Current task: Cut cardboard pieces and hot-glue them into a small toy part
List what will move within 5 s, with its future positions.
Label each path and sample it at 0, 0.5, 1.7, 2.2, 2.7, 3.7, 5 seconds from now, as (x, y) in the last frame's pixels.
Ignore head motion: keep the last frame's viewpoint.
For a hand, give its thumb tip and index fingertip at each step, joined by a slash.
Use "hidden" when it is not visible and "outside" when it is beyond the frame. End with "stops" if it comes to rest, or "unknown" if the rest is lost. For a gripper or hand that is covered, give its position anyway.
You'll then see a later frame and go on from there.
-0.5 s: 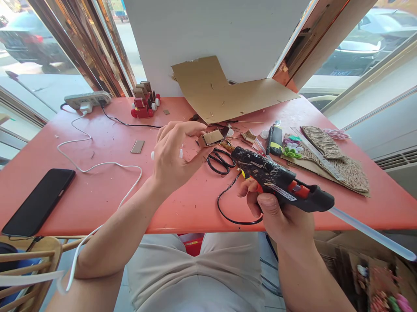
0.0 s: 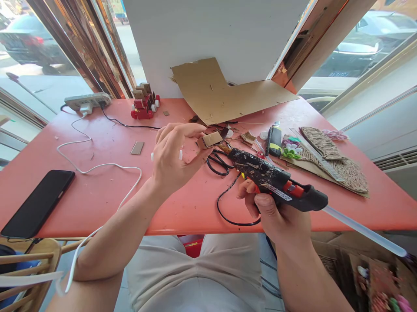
small folded cardboard box piece: (211, 140) (211, 139) (211, 139) (212, 140) (211, 139) (187, 122) (205, 139)
black hot glue gun: (271, 179) (270, 179) (274, 179) (277, 179) (274, 181) (283, 186) (257, 190)
left hand: (209, 144)/(202, 132) (208, 143)/(203, 132) (208, 144)/(202, 132) (209, 144)/(204, 136) (210, 145)/(204, 134) (186, 126)/(176, 111) (211, 140)/(199, 129)
right hand: (256, 190)/(238, 195) (255, 189)/(238, 196) (257, 188)/(244, 200) (262, 187)/(246, 200) (247, 191)/(242, 192) (270, 193)/(277, 190) (202, 150)/(200, 128)

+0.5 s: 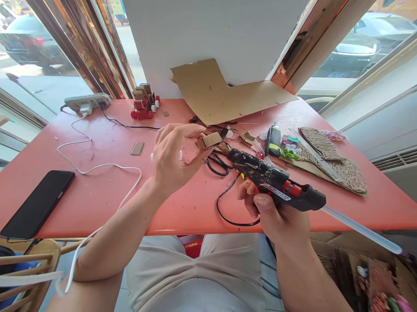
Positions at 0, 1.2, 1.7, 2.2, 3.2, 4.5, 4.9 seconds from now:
small folded cardboard box piece: (210, 140) (210, 140) (212, 141) (211, 139) (187, 122) (205, 140) (209, 145)
black hot glue gun: (270, 179) (273, 179) (276, 179) (274, 181) (282, 186) (257, 190) hidden
left hand: (208, 144)/(202, 132) (208, 144)/(202, 133) (209, 144)/(204, 136) (210, 145)/(204, 135) (186, 126)/(176, 112) (211, 140)/(199, 129) (215, 143)/(205, 136)
right hand: (254, 189)/(238, 196) (257, 188)/(244, 200) (262, 187)/(245, 200) (247, 191)/(242, 192) (269, 193)/(277, 190) (202, 150)/(200, 129) (201, 154)/(200, 134)

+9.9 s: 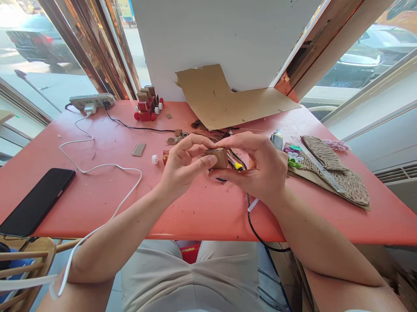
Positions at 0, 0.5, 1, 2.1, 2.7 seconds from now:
small folded cardboard box piece: (217, 159) (217, 159) (217, 159) (208, 148) (187, 132)
left hand: (232, 162)/(213, 152) (230, 160)/(212, 152) (231, 160)/(212, 152) (214, 148)/(199, 143) (187, 128)/(180, 126)
right hand: (203, 171)/(215, 148) (204, 168)/(218, 148) (204, 169)/(215, 150) (230, 141)/(231, 144) (274, 110)/(276, 116)

